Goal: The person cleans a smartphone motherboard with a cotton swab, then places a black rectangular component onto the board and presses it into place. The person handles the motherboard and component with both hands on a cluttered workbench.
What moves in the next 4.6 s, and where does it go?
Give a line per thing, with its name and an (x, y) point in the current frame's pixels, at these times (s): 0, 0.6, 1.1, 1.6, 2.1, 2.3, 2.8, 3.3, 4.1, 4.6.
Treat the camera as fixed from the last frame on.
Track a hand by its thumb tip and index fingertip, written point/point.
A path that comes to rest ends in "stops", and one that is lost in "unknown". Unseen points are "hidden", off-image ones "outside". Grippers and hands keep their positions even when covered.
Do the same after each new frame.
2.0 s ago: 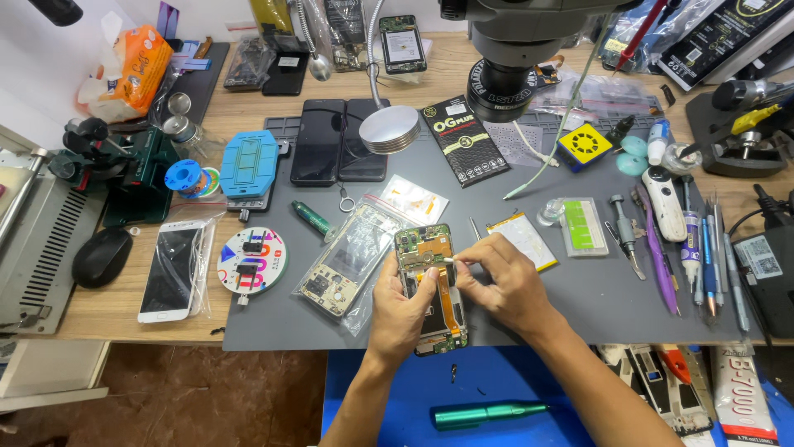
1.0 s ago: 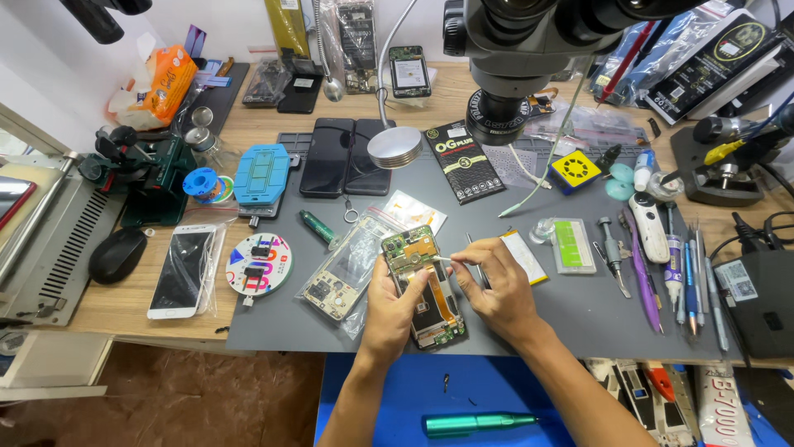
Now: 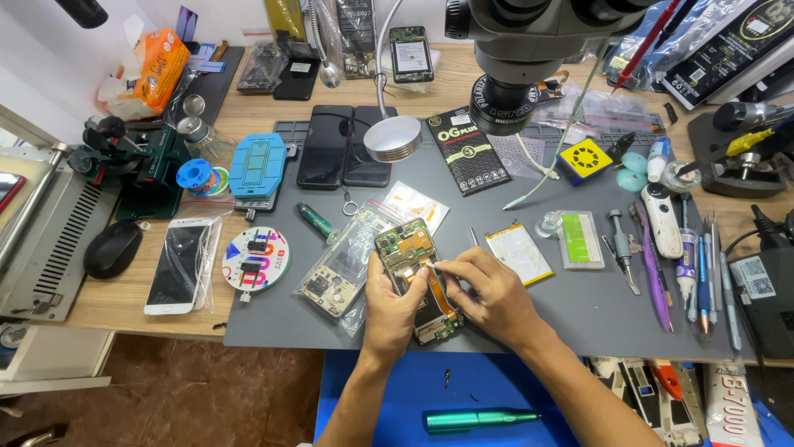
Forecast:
right hand: (447, 275)/(438, 268) (454, 264)/(440, 259) stops

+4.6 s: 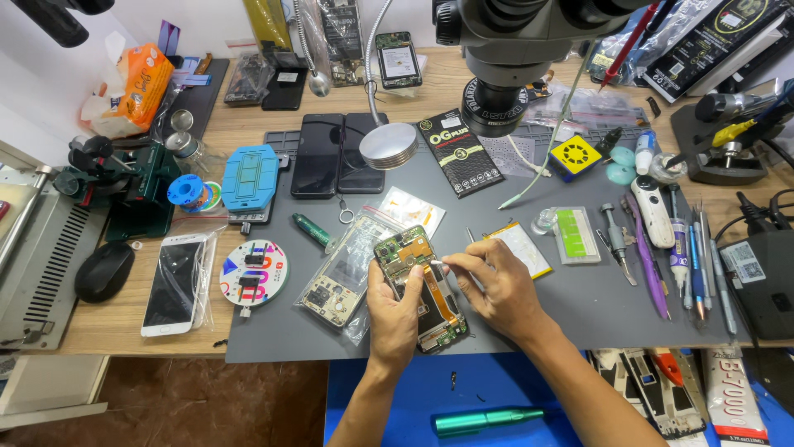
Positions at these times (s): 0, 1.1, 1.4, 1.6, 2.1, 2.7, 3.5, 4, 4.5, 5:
white cotton swab: (443, 262) (570, 229) (559, 239) (509, 265) (447, 280) (447, 285) stops
small clear dropper bottle: (543, 222) (543, 222) (543, 222) (543, 222) (543, 222) (548, 228) (485, 285) stops
left hand: (420, 261)/(415, 248) (431, 269)/(413, 248) (435, 272)/(411, 245) (440, 281)/(394, 234) (444, 281)/(448, 276) (434, 270)/(440, 272) (436, 269)/(441, 278) stops
right hand: (456, 264)/(447, 260) (586, 233)/(570, 233) (563, 243)/(563, 239) (507, 259)/(508, 246) (449, 286)/(446, 291) (535, 233)/(554, 220) (492, 293)/(476, 285) stops

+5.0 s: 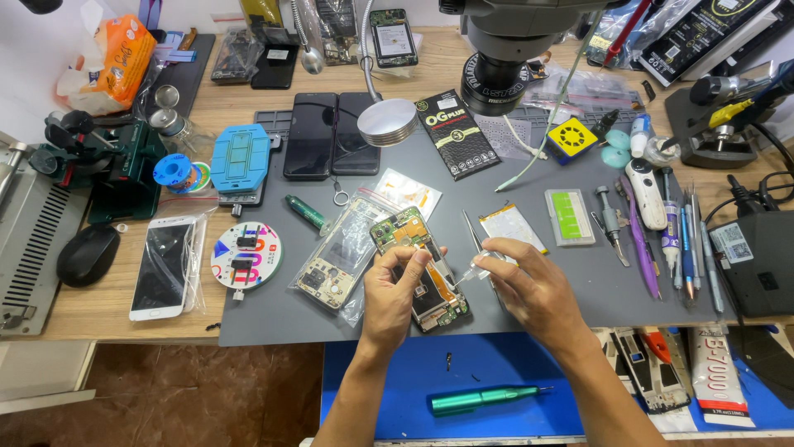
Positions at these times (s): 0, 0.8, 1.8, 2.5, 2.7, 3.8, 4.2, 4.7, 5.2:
opened smartphone with exposed motherboard: (421, 269) (420, 270) (420, 270) (426, 273) (428, 275) (419, 253) stops
white cotton swab: (442, 271) (442, 271) (441, 269) (439, 240) (470, 246) (416, 253) (413, 251) (414, 253) (425, 245)
small clear dropper bottle: (485, 264) (485, 265) (544, 202) stops
left hand: (429, 249)/(433, 258) (431, 250)/(435, 258) (433, 252)/(441, 256) (427, 260)/(424, 231) (429, 269)/(387, 217) (417, 258)/(394, 223) (416, 268)/(405, 224) stops
right hand: (492, 270)/(475, 264) (492, 271)/(475, 265) (534, 214)/(563, 183) (450, 261)/(440, 264) (456, 251)/(460, 239) (421, 258)/(422, 253) (421, 258)/(420, 254) (421, 258)/(417, 254) (434, 251)/(429, 247)

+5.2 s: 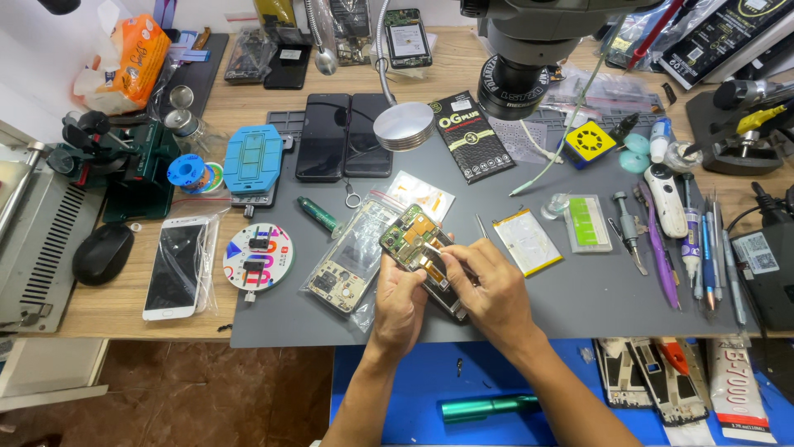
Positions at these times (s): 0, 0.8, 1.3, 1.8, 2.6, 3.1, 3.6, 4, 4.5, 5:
left hand: (427, 276)/(417, 228) (427, 273)/(415, 227) (423, 254)/(401, 231) (428, 254)/(403, 230) stops

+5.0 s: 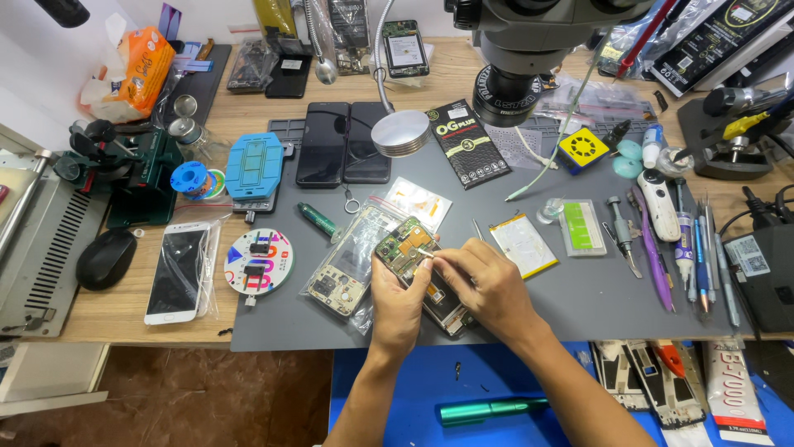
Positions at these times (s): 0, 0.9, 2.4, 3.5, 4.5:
opened smartphone with exposed motherboard: (427, 276) (498, 290) (480, 292) (518, 325) (518, 325)
white cotton swab: (431, 255) (595, 243) stops
black OG Plus package: (469, 144) (469, 144) (469, 144) (474, 135) (459, 202)
left hand: (429, 260)/(407, 236) (421, 262)/(412, 229) (406, 260)/(416, 234) (396, 245)/(392, 222) (403, 256)/(391, 225)
right hand: (440, 259)/(438, 258) (494, 287)/(491, 268) (454, 301)/(458, 249) (465, 175)/(480, 146) (488, 198)/(475, 200)

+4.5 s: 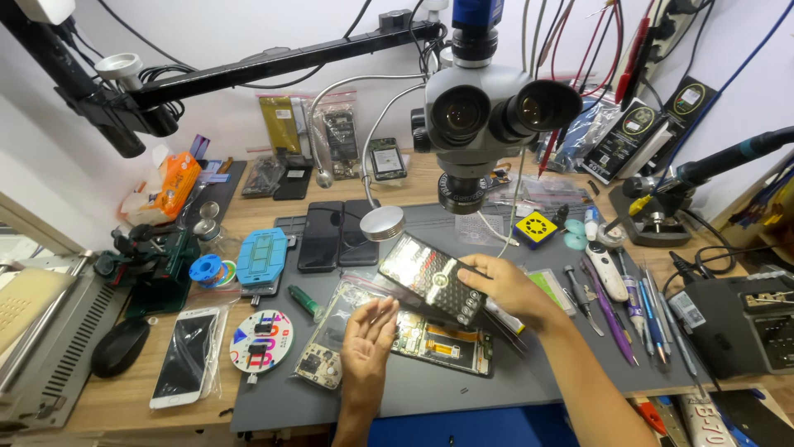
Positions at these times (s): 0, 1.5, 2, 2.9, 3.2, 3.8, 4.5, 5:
black OG Plus package: (434, 277) (389, 319) (398, 323) (349, 242) stops
black replacement phone screen: hidden (464, 282) (502, 288) (522, 319) (490, 355) (494, 338) (474, 325) (484, 344)
left hand: (390, 327)/(379, 300) (434, 317)/(418, 265) (448, 316)/(439, 273) (453, 294)/(444, 267) (458, 309)/(460, 303) (434, 320)/(441, 317) (436, 339)/(445, 321) (430, 345)/(429, 330)
right hand: (459, 273)/(450, 275) (497, 274)/(478, 258) (526, 283)/(511, 263) (548, 281)/(484, 285) (498, 304)/(445, 333) (457, 373)/(489, 285) (469, 368)/(467, 295) (493, 380)/(479, 315)

